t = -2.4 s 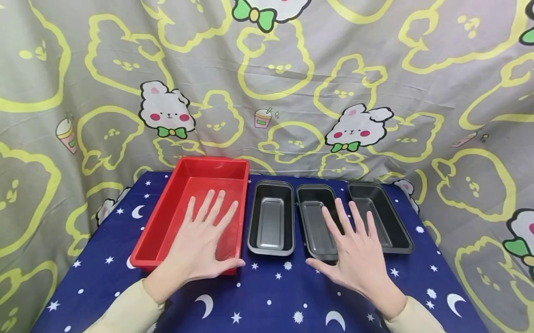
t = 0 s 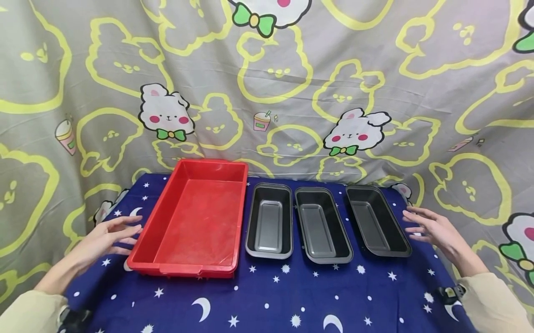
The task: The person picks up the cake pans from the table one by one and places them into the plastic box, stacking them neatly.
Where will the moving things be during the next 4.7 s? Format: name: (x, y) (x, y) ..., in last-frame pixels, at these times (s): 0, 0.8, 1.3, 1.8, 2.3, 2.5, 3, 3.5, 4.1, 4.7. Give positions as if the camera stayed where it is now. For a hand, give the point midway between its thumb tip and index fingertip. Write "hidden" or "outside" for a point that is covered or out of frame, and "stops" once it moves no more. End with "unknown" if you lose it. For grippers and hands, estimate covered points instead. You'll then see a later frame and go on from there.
dark metal loaf pan: (377, 220) (377, 220) (377, 220) (377, 221) (375, 219) (374, 218) (374, 216) (375, 208) (362, 197) (345, 193)
right hand: (406, 213) (405, 221) (398, 224) (397, 225) (397, 224) (397, 223) (397, 220) (399, 213) (386, 202) (367, 198)

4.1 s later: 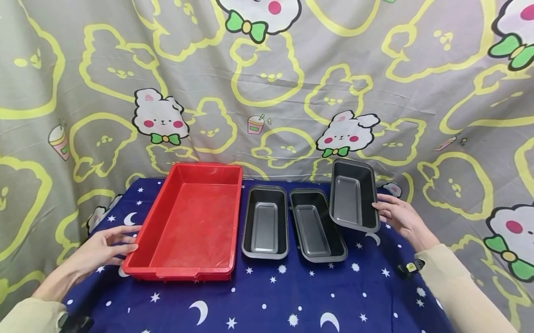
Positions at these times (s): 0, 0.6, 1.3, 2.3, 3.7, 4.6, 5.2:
dark metal loaf pan: (354, 195) (337, 191) (305, 191) (261, 190) (206, 199) (186, 208) (183, 214)
right hand: (377, 201) (359, 197) (327, 196) (285, 194) (225, 199) (204, 204) (198, 210)

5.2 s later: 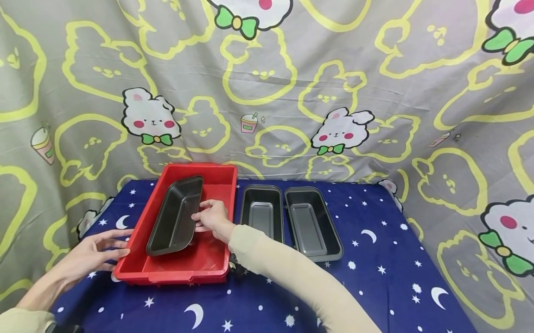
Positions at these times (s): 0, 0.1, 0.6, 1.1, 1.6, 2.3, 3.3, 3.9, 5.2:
right hand: (191, 212) (192, 213) (195, 212) (212, 210) (242, 208) (287, 197) (337, 201) (330, 214) (327, 217)

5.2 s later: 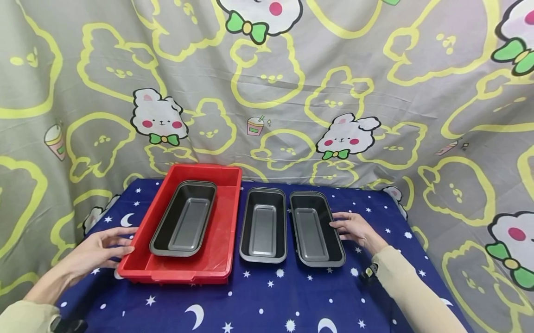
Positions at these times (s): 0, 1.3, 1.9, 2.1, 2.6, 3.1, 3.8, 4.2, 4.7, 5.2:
dark metal loaf pan: (316, 228) (323, 221) (315, 214) (310, 211) (295, 207) (279, 203) (251, 202) (237, 203) (221, 204) (207, 206)
right hand: (331, 222) (340, 216) (334, 208) (329, 205) (316, 201) (300, 199) (274, 197) (259, 198) (245, 199) (231, 199)

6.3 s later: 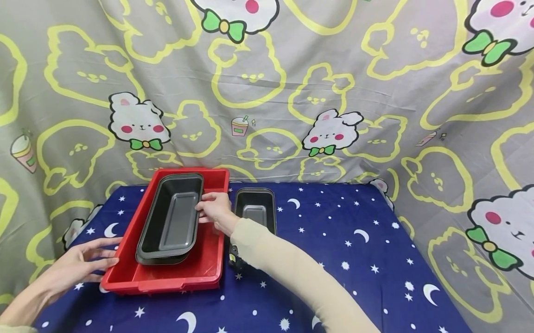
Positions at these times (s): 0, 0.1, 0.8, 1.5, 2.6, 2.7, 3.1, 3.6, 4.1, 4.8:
right hand: (195, 204) (194, 205) (192, 204) (202, 204) (249, 197) (253, 197) (269, 201) (280, 208) (276, 215) (270, 217)

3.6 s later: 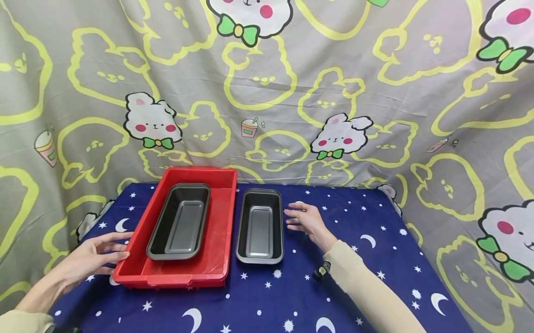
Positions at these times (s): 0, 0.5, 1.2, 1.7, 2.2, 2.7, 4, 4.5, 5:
dark metal loaf pan: (260, 226) (260, 226) (260, 226) (260, 226) (261, 226) (265, 223) (264, 217) (258, 210) (248, 205)
right hand: (287, 210) (283, 217) (277, 218) (278, 219) (279, 219) (282, 219) (282, 209) (276, 202) (266, 197)

